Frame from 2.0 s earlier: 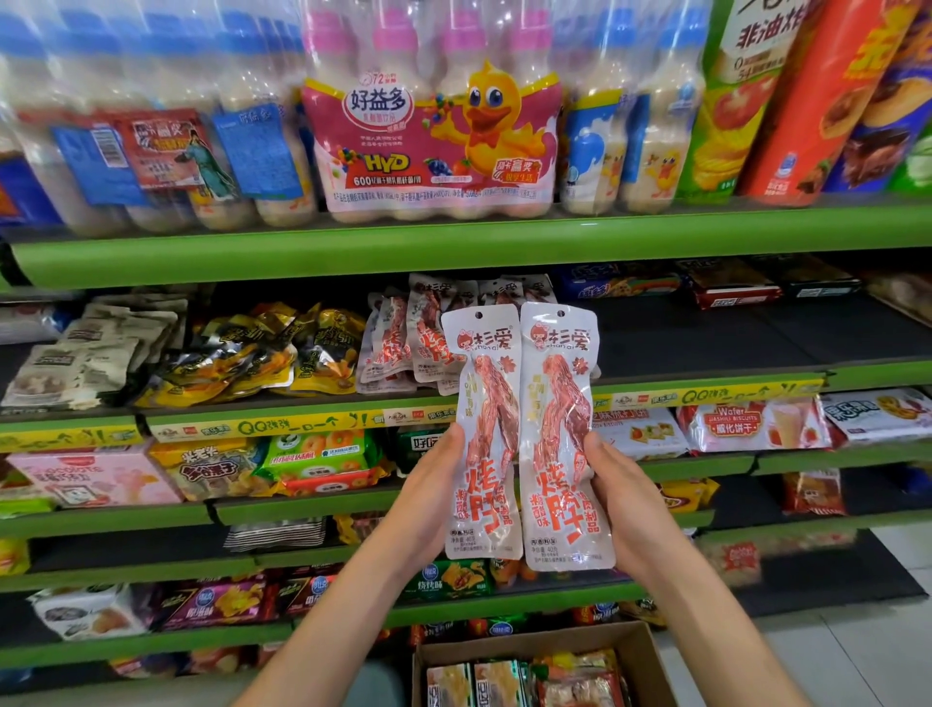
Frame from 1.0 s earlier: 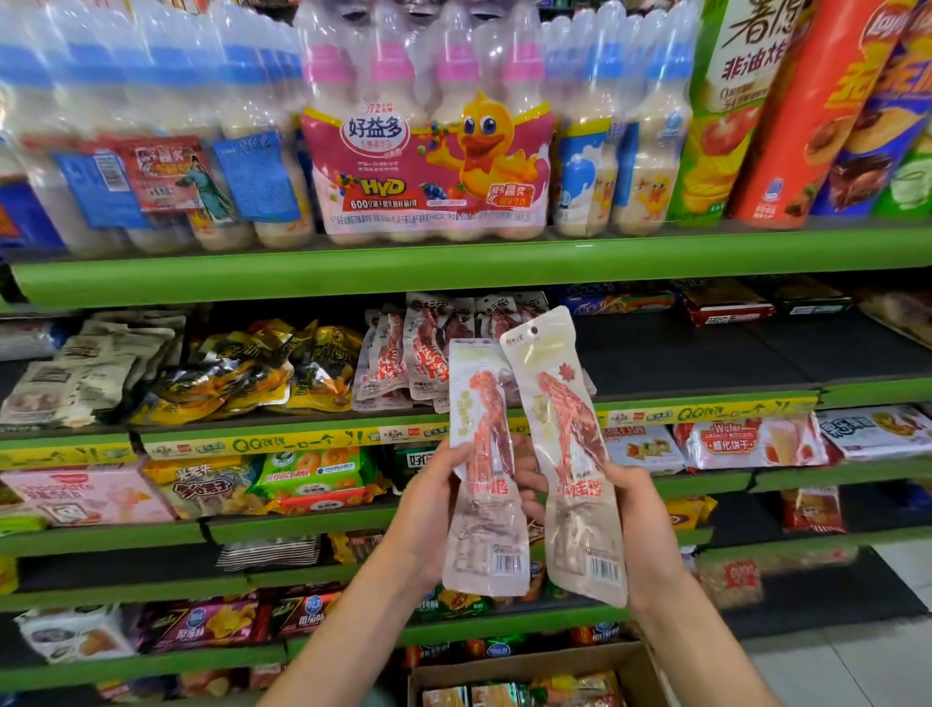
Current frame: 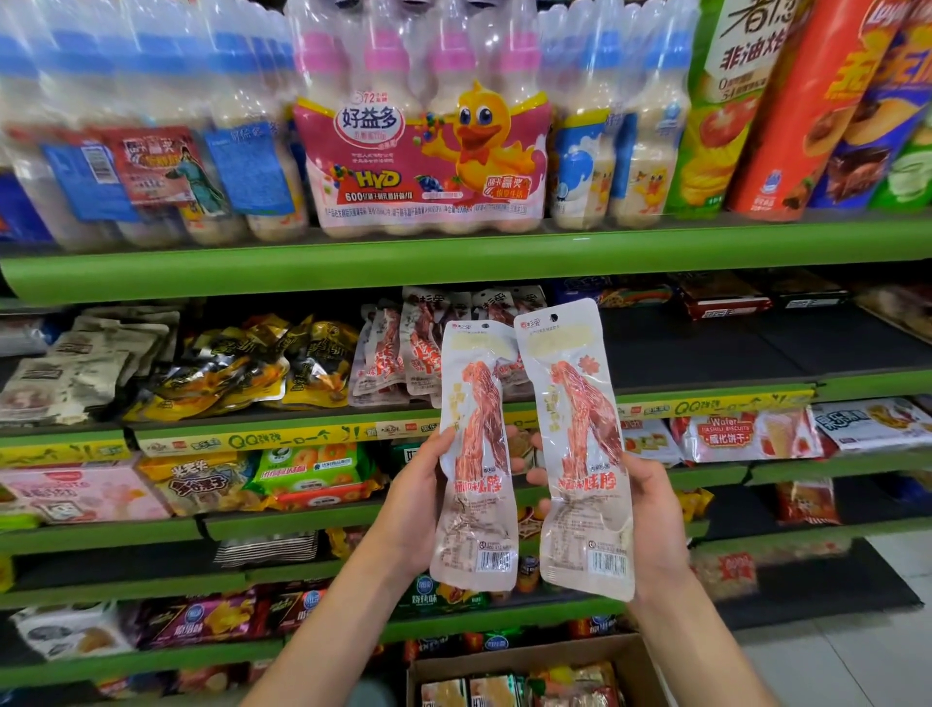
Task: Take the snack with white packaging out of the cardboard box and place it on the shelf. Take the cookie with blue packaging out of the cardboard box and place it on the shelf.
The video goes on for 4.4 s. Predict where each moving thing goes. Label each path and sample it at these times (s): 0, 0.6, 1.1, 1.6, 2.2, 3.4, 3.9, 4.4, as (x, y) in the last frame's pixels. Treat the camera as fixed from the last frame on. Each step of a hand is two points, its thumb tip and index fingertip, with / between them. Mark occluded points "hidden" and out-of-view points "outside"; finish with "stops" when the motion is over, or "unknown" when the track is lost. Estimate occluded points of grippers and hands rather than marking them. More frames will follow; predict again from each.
white snack pouch with red print: (478, 455) (480, 455) (464, 464) (400, 334) (373, 330) hidden hidden hidden
white snack pouch with red print: (580, 448) (578, 448) (554, 457) (504, 337) (489, 331) hidden hidden hidden
left hand: (458, 435)/(495, 432) (461, 427)/(501, 434) (490, 464)/(498, 432) (427, 343)/(410, 331) (401, 339)/(394, 329) outside outside outside
right hand: (606, 450)/(549, 434) (603, 448)/(548, 433) (554, 465)/(532, 440) (517, 368)/(527, 360) (450, 355)/(464, 355) outside outside outside

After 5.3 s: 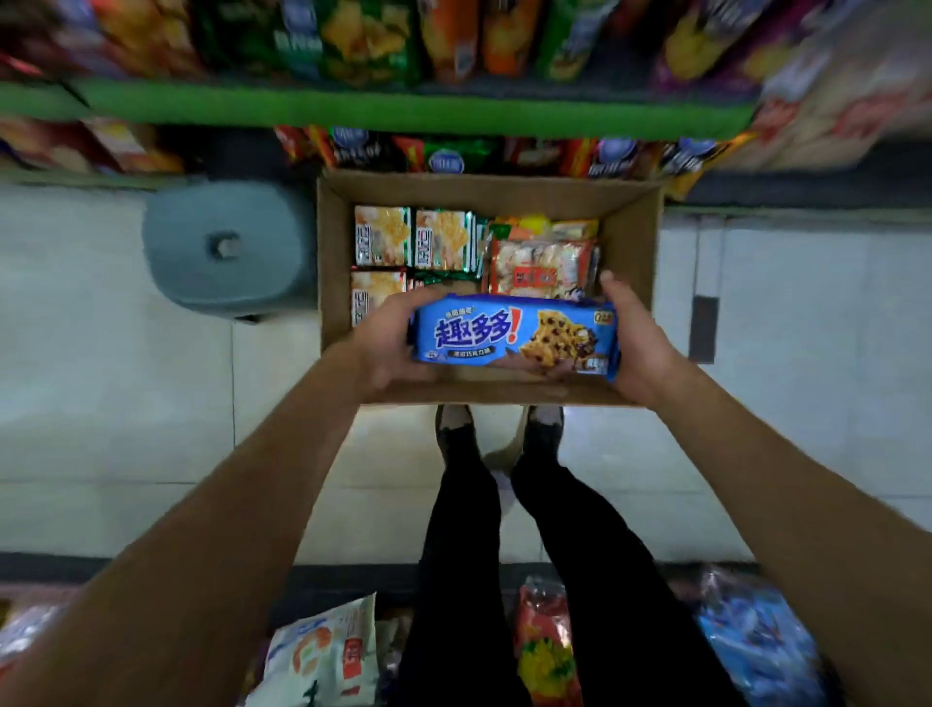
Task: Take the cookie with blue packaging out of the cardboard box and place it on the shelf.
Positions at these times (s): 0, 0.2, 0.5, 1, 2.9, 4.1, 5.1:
light blue cookie pack: (515, 337) (725, 219) hidden hidden hidden hidden hidden
left hand: (441, 297)/(453, 311) (465, 244)/(477, 234) unknown
right hand: (596, 275)/(561, 300) (787, 205)/(739, 221) unknown

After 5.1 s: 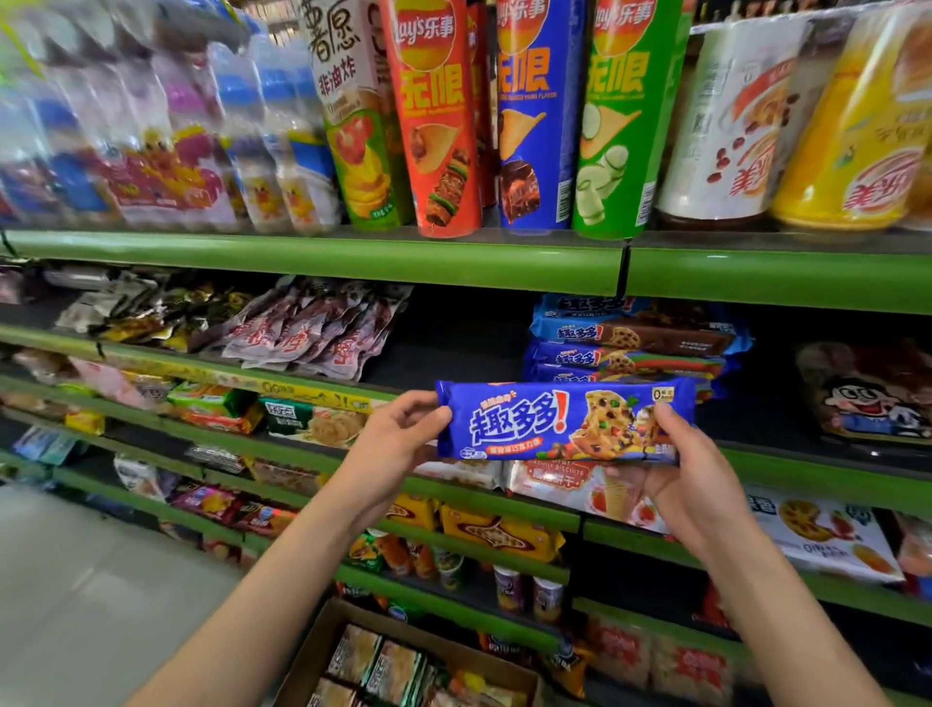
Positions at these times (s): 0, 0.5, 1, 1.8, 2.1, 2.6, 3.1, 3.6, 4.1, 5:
dark blue cookie pack with rainbow stripe: (564, 421) (540, 414) (564, 406) (561, 398) (567, 387) (567, 392) (570, 415) (567, 414) (537, 397) (463, 351)
left hand: (459, 410)/(458, 405) (419, 400)/(425, 405) (452, 393)/(456, 385) (450, 391)/(457, 376) (462, 378)/(466, 368) (465, 384)/(469, 373) (461, 392)/(466, 387) (461, 390)/(470, 386) (458, 390)/(455, 366) (462, 361)/(476, 344)
right hand: (650, 405)/(621, 404) (649, 394)/(615, 398) (667, 395)/(638, 400) (665, 400)/(664, 393) (666, 384)/(664, 374) (659, 392)/(661, 392) (664, 403)/(656, 390) (662, 402)/(647, 398) (612, 405)/(601, 396) (526, 389)/(529, 363)

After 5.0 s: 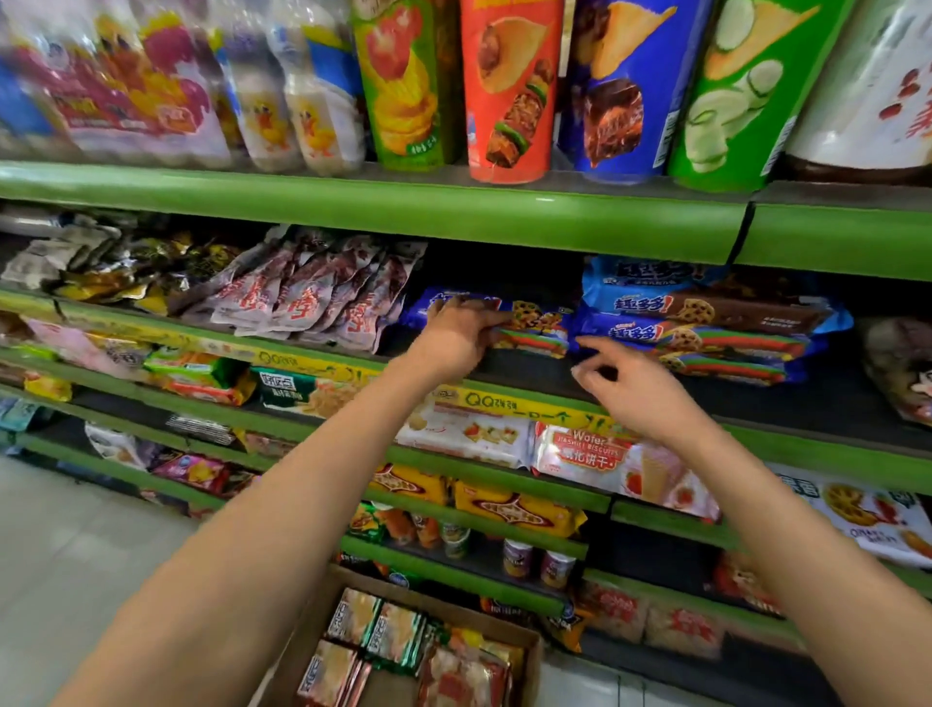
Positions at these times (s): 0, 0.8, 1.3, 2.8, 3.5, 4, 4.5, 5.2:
light blue cookie pack: (711, 297) (711, 297) (711, 297) (707, 355) (700, 361) (700, 352) (708, 345) (710, 369)
dark blue cookie pack with rainbow stripe: (693, 337) (693, 337) (693, 337) (693, 337) (699, 307) (556, 277) (452, 318) (447, 338)
dark blue cookie pack with rainbow stripe: (492, 321) (490, 287) (500, 264) stops
left hand: (493, 332)/(507, 313) (487, 300)/(491, 273) (510, 275)/(497, 248) (569, 289)/(586, 303) (635, 315)/(628, 321) (491, 268)/(487, 258) (390, 328)/(393, 320) (393, 337)/(397, 326)
right hand: (572, 367)/(572, 337) (579, 368)/(571, 359) (578, 369)/(570, 358) (771, 366)/(825, 333) (766, 368)/(815, 335) (781, 345)/(806, 342) (687, 396)/(685, 339) (674, 383)/(682, 420)

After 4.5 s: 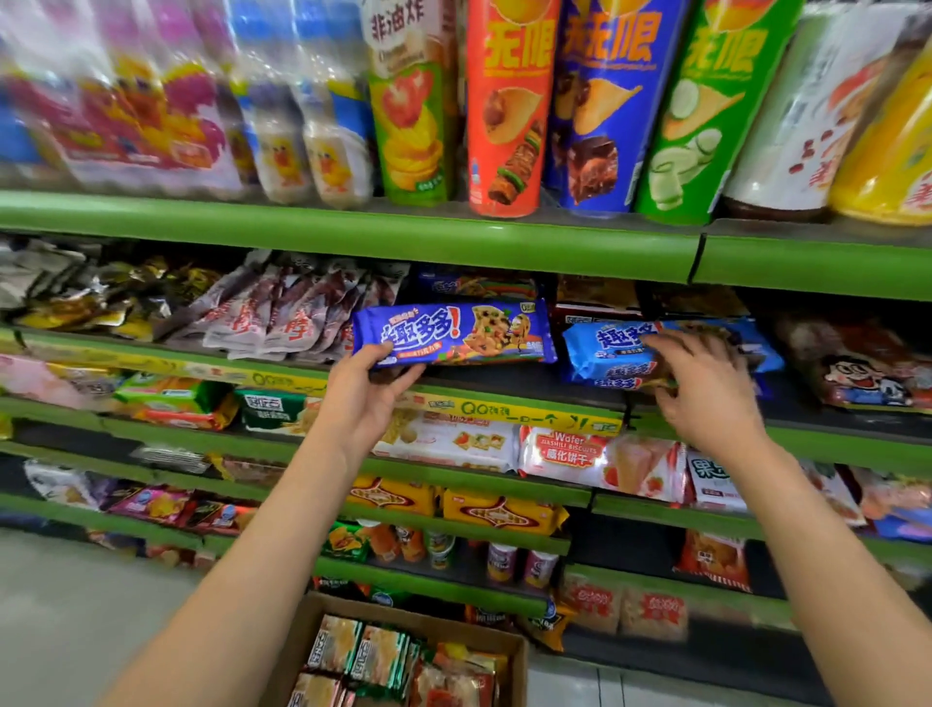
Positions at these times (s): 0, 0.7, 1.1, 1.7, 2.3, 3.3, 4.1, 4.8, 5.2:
light blue cookie pack: (670, 350) (677, 368) (666, 378) stops
dark blue cookie pack with rainbow stripe: (454, 334) (449, 353) (448, 356) (451, 365) (441, 395) (443, 402) (450, 411) (455, 410) (463, 350)
left hand: (392, 345)/(393, 338) (399, 353)/(399, 343) (398, 355)/(397, 345) (364, 343)/(391, 347) (345, 366)/(372, 366) (341, 387)/(331, 387) (344, 391)/(364, 397) (347, 392)/(362, 398) (363, 338)/(367, 349)
right hand: (655, 394)/(650, 345) (646, 383)/(654, 415) (653, 399)/(668, 386) (556, 371)/(551, 368) (555, 394)/(554, 397) (558, 412)/(561, 412) (573, 401)/(552, 389) (573, 402)/(554, 393) (573, 361)/(546, 357)

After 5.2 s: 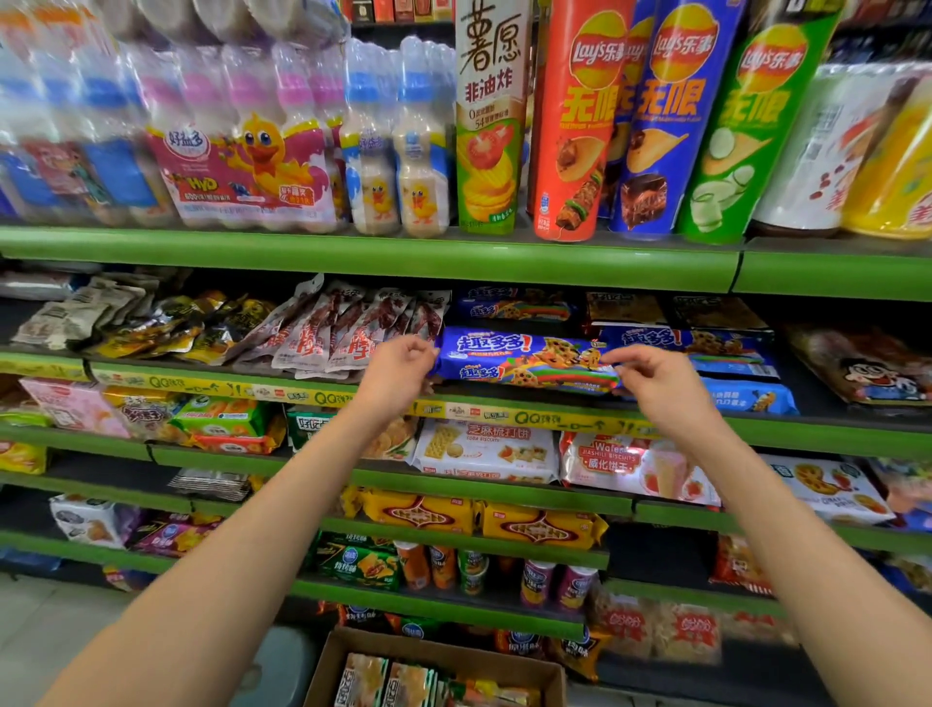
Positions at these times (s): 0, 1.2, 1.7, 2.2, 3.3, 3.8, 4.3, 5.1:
dark blue cookie pack with rainbow stripe: (527, 360) (513, 323) stops
dark blue cookie pack with rainbow stripe: (681, 343) (681, 343) (680, 340) (693, 328) (571, 394) (560, 393) (565, 404) (577, 407)
left hand: (429, 354)/(435, 363) (517, 337)/(518, 318) (616, 341)/(599, 359) (623, 330)/(609, 317) (457, 387)/(470, 397) (445, 384)/(456, 394) (455, 429)/(469, 411) (465, 427)/(483, 409)
right hand: (623, 369)/(600, 365) (664, 379)/(653, 365) (726, 343)/(744, 348) (749, 340)/(760, 323) (659, 378)/(664, 395) (651, 375)/(652, 395) (658, 423)/(669, 411) (671, 422)/(685, 412)

